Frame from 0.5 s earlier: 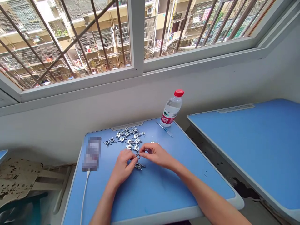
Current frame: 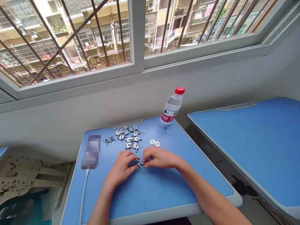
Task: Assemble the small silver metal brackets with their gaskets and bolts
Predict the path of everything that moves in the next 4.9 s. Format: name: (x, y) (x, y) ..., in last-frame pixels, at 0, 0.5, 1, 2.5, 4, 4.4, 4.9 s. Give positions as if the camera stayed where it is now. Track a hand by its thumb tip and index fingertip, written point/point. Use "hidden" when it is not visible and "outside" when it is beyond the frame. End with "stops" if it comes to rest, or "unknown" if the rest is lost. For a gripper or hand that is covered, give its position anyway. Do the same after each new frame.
small silver metal bracket: (139, 164) (139, 165) (138, 163) (140, 167) (144, 171) (142, 169) (140, 166)
left hand: (137, 165)/(140, 161) (135, 165)/(141, 165) (139, 165)/(139, 166) (137, 167)/(139, 168) (139, 170)/(140, 173) (138, 169)/(140, 169) (137, 167)/(139, 168)
right hand: (146, 166)/(144, 169) (145, 162)/(142, 165) (142, 159)/(143, 163) (148, 166)/(147, 170) (150, 169)/(152, 174) (155, 139)/(156, 144) (157, 144)/(155, 147)

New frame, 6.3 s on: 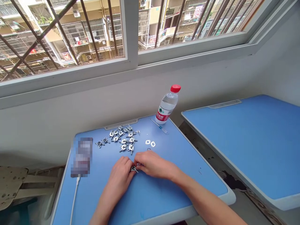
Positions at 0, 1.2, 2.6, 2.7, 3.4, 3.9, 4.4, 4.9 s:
small thin screwdriver: hidden hidden (147, 157) (142, 163) (137, 161) stops
right hand: (139, 166)/(140, 170) (138, 164)/(136, 170) (139, 146)/(141, 158) (137, 148)/(140, 160) (133, 157)/(140, 167) (133, 157)/(140, 168) (134, 159)/(138, 167) (134, 159)/(138, 166)

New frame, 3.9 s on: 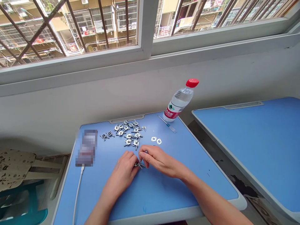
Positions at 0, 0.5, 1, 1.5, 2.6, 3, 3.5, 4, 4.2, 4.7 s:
right hand: (139, 153)/(146, 164) (140, 155)/(143, 162) (140, 155)/(143, 162) (142, 159)/(139, 163) (149, 157)/(143, 164) (137, 159)/(144, 162) (146, 154)/(139, 155) (139, 156)/(143, 160) (142, 155)/(139, 159) (140, 156)/(146, 161)

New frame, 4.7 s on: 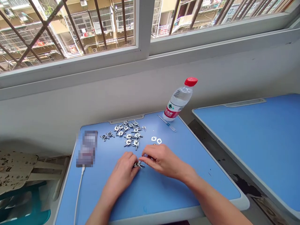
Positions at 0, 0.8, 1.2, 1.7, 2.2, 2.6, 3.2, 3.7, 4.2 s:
small thin screwdriver: (143, 157) (142, 157) (142, 159) (143, 156) (143, 156) (145, 146) (155, 145) (152, 148) hidden
left hand: (136, 165)/(136, 169) (136, 166)/(137, 168) (135, 166)/(137, 168) (135, 165)/(137, 168) (135, 169)/(135, 166) (133, 171)/(141, 161) (140, 170)/(143, 168) (134, 161)/(136, 159) (134, 162)/(136, 159)
right hand: (140, 156)/(146, 161) (140, 155)/(143, 159) (145, 156)/(143, 161) (141, 154)/(144, 158) (141, 153)/(143, 157) (146, 142)/(145, 146) (157, 131)/(156, 140) (157, 147)/(153, 150) (154, 149)/(151, 151)

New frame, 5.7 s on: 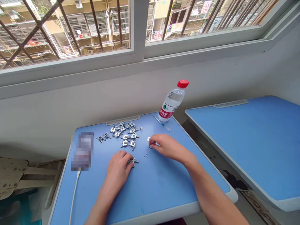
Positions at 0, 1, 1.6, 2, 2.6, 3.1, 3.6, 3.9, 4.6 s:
small thin screwdriver: hidden hidden hidden hidden hidden hidden hidden (146, 151) (137, 157)
right hand: (153, 144)/(151, 148) (144, 153)/(142, 158) (140, 158)/(138, 165) (140, 158)/(139, 164) (140, 157)/(137, 163) (138, 159)/(136, 164) (136, 158)/(135, 159) (140, 144)/(138, 153) (137, 153)/(137, 160)

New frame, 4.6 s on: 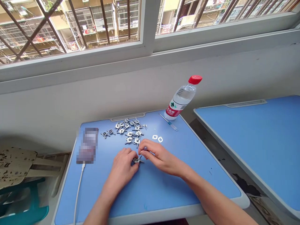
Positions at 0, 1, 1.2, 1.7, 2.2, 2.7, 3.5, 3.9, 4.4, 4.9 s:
right hand: (142, 150)/(142, 157) (142, 149)/(138, 151) (142, 150)/(137, 151) (138, 154)/(133, 155) (141, 149)/(136, 148) (139, 151)/(139, 156) (141, 152)/(133, 150) (141, 150)/(137, 151) (140, 150)/(137, 153) (141, 145)/(138, 145)

